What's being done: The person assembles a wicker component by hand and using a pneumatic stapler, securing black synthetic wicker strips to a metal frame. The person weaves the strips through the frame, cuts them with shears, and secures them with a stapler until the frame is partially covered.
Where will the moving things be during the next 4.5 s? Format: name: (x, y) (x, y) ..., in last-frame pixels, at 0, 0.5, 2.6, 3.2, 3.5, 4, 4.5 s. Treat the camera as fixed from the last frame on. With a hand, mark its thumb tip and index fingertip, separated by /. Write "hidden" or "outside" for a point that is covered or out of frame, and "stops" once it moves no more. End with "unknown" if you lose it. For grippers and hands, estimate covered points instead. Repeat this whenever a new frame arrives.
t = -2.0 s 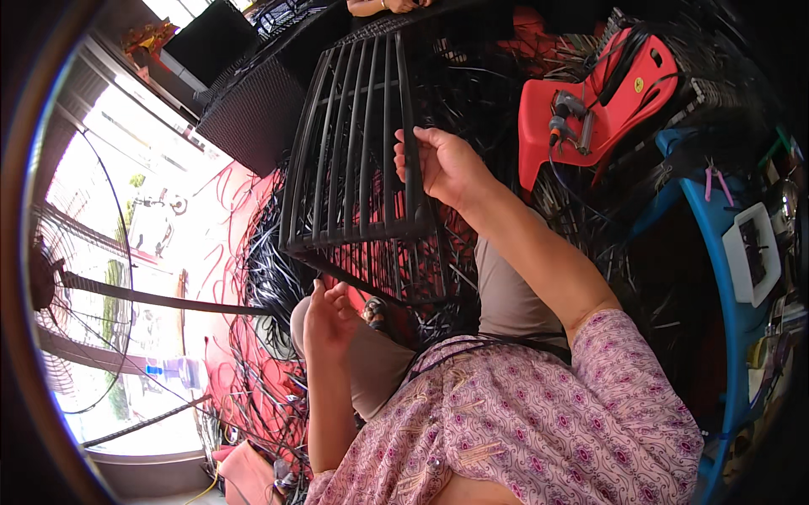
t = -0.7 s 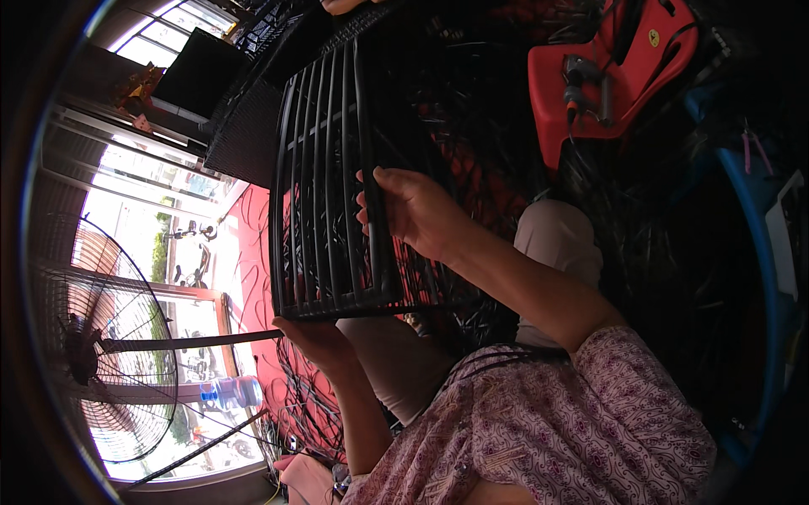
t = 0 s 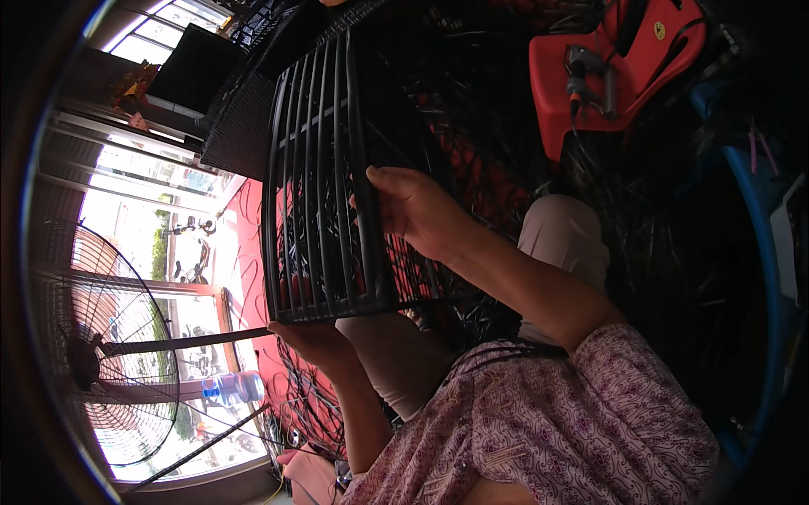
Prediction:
left hand: (268, 329)/(280, 288) (268, 329)/(280, 287) (269, 328)/(278, 288) (266, 330)/(278, 288) (268, 330)/(280, 288) (268, 329)/(281, 287) (331, 298)/(348, 279)
right hand: (373, 167)/(356, 185) (372, 168)/(355, 185) (372, 168)/(353, 187) (370, 125)/(356, 132) (370, 126)/(356, 136) (376, 126)/(354, 133) (334, 130)/(334, 149)

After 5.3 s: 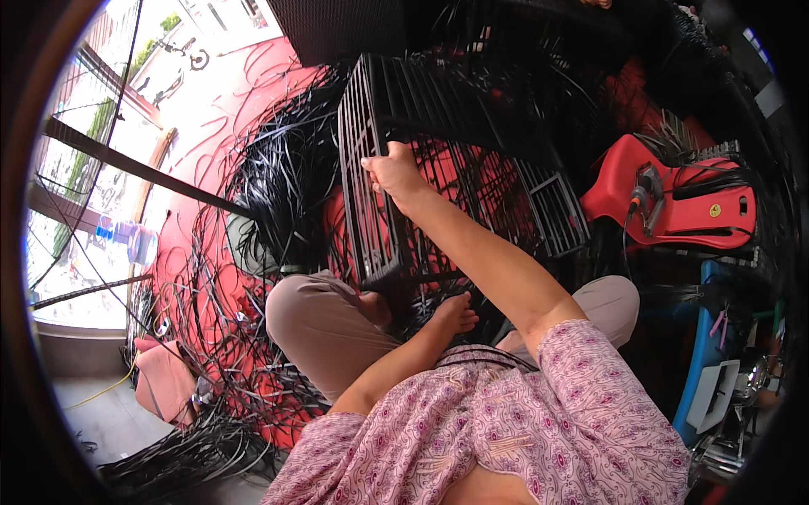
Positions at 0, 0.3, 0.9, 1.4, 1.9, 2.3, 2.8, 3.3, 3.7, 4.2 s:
black metal frame with wicker strips: (449, 170) (446, 189) (447, 194) (449, 200) (461, 210) (474, 220) (521, 265) (518, 270) (483, 270) (482, 271)
left hand: (469, 293)/(477, 302) (428, 302)/(418, 295) (371, 258)/(353, 250) (346, 233)/(337, 232) (357, 256)/(353, 259) (349, 255)/(349, 258) (354, 288)/(358, 292) (384, 326)/(384, 322) (392, 340)/(389, 334) (393, 327)/(389, 323)
right hand: (363, 163)/(369, 161) (336, 192)/(348, 187) (398, 204)/(396, 203) (515, 248)/(506, 262) (532, 237)/(528, 243) (533, 232)/(530, 235) (599, 266)/(597, 264) (612, 284)/(608, 284) (625, 290)/(621, 289) (631, 292)/(624, 291)

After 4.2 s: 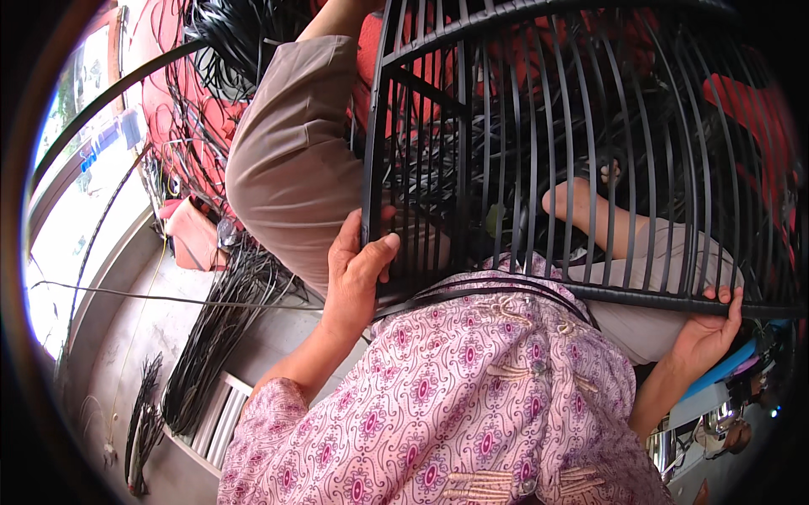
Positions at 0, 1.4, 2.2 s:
black metal frame with wicker strips: (575, 145) (626, 165) (678, 187)
left hand: (393, 238)/(391, 215) (337, 182)/(368, 173) (377, 189)/(384, 171)
right hand: (739, 302)/(735, 289) (745, 263)/(744, 240) (742, 259)/(739, 250)

